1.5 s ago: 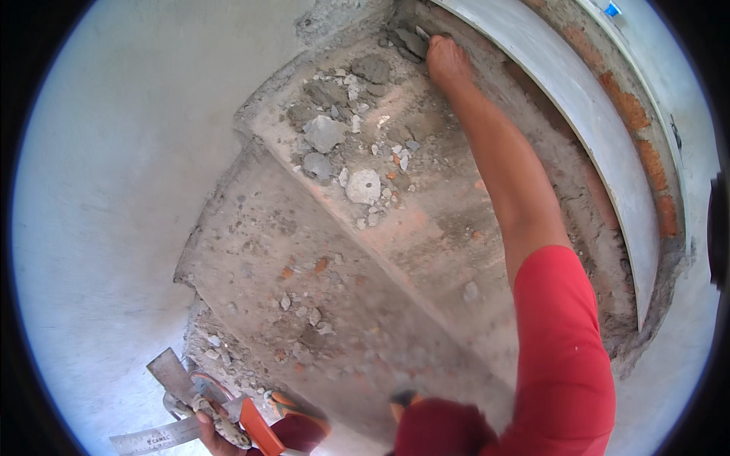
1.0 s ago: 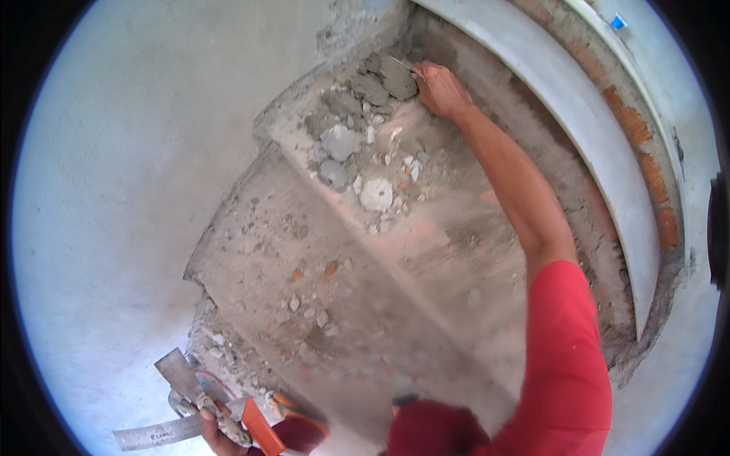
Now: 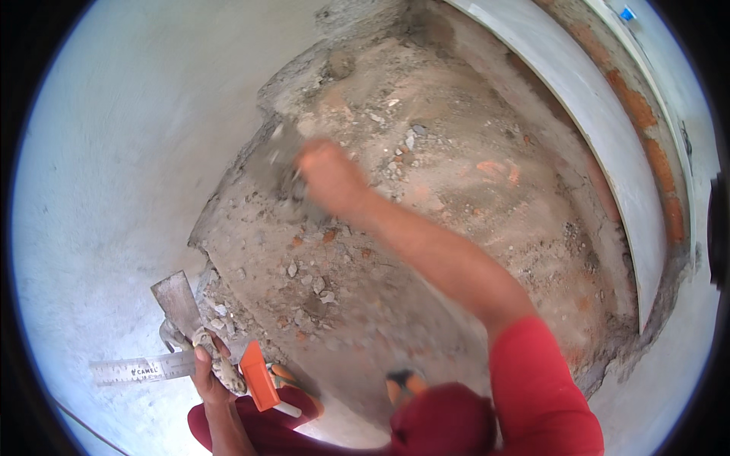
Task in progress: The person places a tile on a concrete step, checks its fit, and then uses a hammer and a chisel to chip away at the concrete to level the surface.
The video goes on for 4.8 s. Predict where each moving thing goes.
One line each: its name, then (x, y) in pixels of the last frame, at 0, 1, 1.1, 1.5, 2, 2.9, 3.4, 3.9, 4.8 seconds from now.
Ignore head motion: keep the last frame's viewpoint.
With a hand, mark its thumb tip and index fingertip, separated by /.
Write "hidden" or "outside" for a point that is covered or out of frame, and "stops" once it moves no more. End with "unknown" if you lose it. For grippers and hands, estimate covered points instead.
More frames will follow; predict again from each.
small wooden-handled scraper: (299, 171) (434, 43) (423, 36) (343, 81) (439, 85) (434, 228) (488, 261) (445, 321) (370, 302)
wide putty knife with crusted handle: (196, 331) (204, 357) (203, 366) (195, 356) (210, 337) (201, 334) (204, 318) (154, 356) (145, 381)
orange-handled steel square and hammer: (188, 364) (195, 382) (196, 393) (188, 384) (196, 367) (188, 368) (193, 354) (157, 395) (155, 406)
pile of concrete rubble: (294, 177) (291, 246) (291, 246) (291, 246) (291, 246) (291, 246) (291, 246) (291, 246) (297, 265)
left hand: (195, 349)/(211, 333) (204, 371)/(214, 361) (202, 379)/(214, 370) (193, 369)/(206, 361) (207, 354)/(222, 343) (198, 345)/(207, 329) (199, 335)/(209, 312) (157, 378)/(169, 354) (147, 396)/(154, 376)
right hand: (318, 167)/(311, 165) (444, 54)/(444, 57) (429, 44)/(431, 49) (353, 88)/(350, 85) (449, 93)/(442, 89) (446, 242)/(437, 228) (498, 279)/(497, 270) (443, 331)/(445, 330) (370, 291)/(375, 289)

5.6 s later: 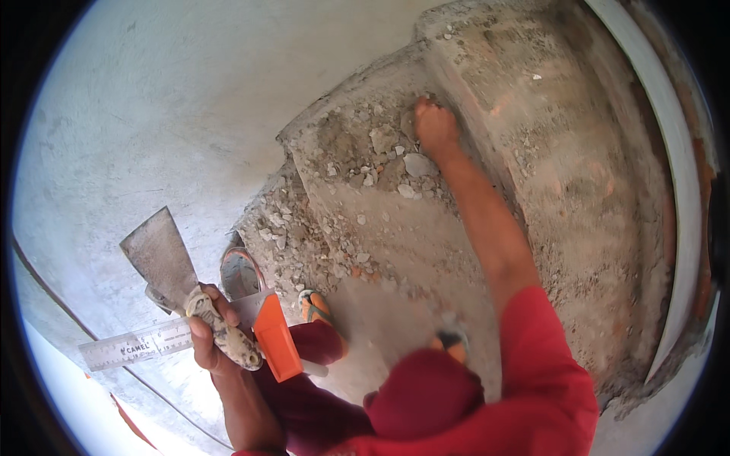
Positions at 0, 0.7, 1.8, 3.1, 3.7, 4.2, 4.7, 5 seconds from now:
small wooden-handled scraper: (424, 103) hidden hidden hidden (565, 220) hidden hidden outside
wide putty knife with crusted handle: (192, 296) (179, 298) (188, 263) (206, 320) (268, 281) (160, 373) hidden hidden
orange-handled steel square and hammer: (185, 332) (174, 336) (257, 295) (193, 353) (218, 290) (135, 345) (141, 364) (123, 350)
pile of concrete rubble: (365, 154) (323, 221) (294, 237) stops
left hand: (188, 319)/(210, 290) (178, 317)/(193, 285) (191, 291)/(206, 267) (199, 348)/(221, 303) (258, 301)/(272, 283) (168, 401)/(165, 377) (161, 404)/(152, 399) (149, 390)/(140, 391)
right hand: (421, 110)/(423, 107) (382, 109)/(383, 105) (320, 214)/(321, 206) (396, 155)/(397, 142) (558, 230)/(559, 227) unknown

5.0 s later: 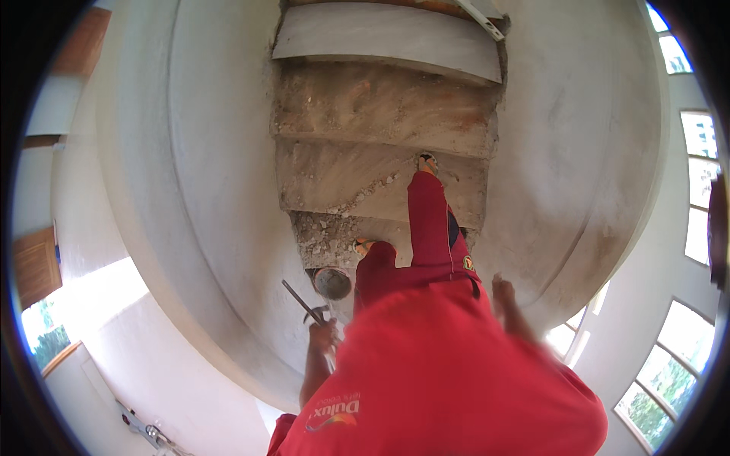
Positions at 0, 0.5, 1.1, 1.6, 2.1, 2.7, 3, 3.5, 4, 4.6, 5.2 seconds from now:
small wooden-handled scraper: (497, 283) (487, 220) (448, 193) (449, 190) (436, 197) (458, 224) (455, 168) (356, 84) (331, 81) (346, 79) (390, 112)
wide putty knife with crusted handle: hidden hidden (385, 362) hidden hidden hidden hidden (339, 87) (323, 68) (337, 77) (378, 129)
orange-handled steel square and hammer: (311, 311) (299, 292) (356, 360) (334, 335) (331, 347) (285, 296) (283, 217) (306, 88) (289, 70) (246, 63) (273, 257)
left hand: (335, 319)/(333, 326) (321, 299)/(318, 306) (375, 352)/(376, 359) (357, 330)/(357, 338) (353, 341)/(353, 347) (309, 303)/(309, 307) (308, 230)/(303, 236) (339, 86)/(338, 96) (313, 69)/(313, 82) (265, 77)/(265, 88) (292, 266)/(297, 273)
right hand: (494, 276)/(496, 285) (480, 222)/(483, 231) (441, 196)/(450, 201) (444, 193)/(454, 196) (432, 200)/(439, 204) (451, 229)/(458, 224) (444, 175)/(450, 169) (333, 81)/(348, 93) (310, 78)/(321, 85) (332, 81)/(327, 95) (379, 130)/(375, 142)

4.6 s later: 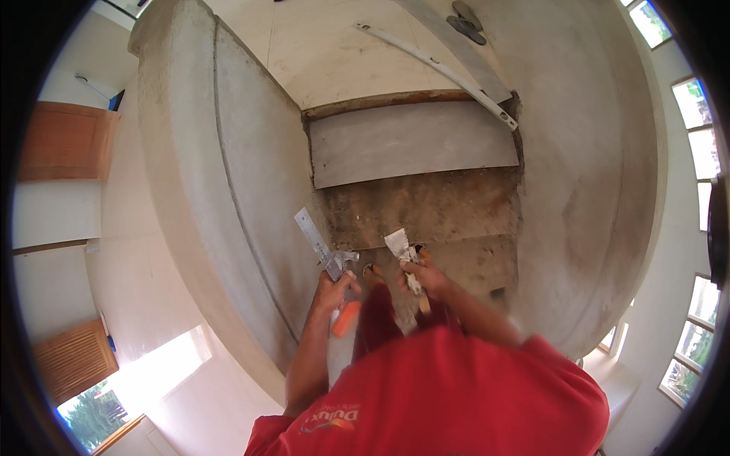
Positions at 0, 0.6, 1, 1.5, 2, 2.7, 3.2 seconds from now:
small wooden-handled scraper: (413, 258) (450, 281) (416, 266) (399, 289) (414, 373) (405, 384) hidden
wide putty knife with crusted handle: (405, 256) (444, 295) (425, 278) (401, 291) (414, 374) (406, 383) (369, 336)
orange-handled steel square and hammer: (326, 255) (374, 369) (469, 389) (480, 372) (488, 366) (505, 352) hidden
left hand: (351, 272)/(352, 277) (391, 374)/(394, 376) (485, 380)/(490, 379) (489, 360)/(494, 358) (490, 356)/(493, 353) (498, 344)/(498, 339) (502, 343)/(502, 338)
right hand: (403, 263)/(401, 273) (445, 298)/(442, 304) (428, 288)/(430, 288) (413, 293)/(407, 287) (422, 371)/(409, 370) (410, 380)/(402, 380) (374, 334)/(368, 331)

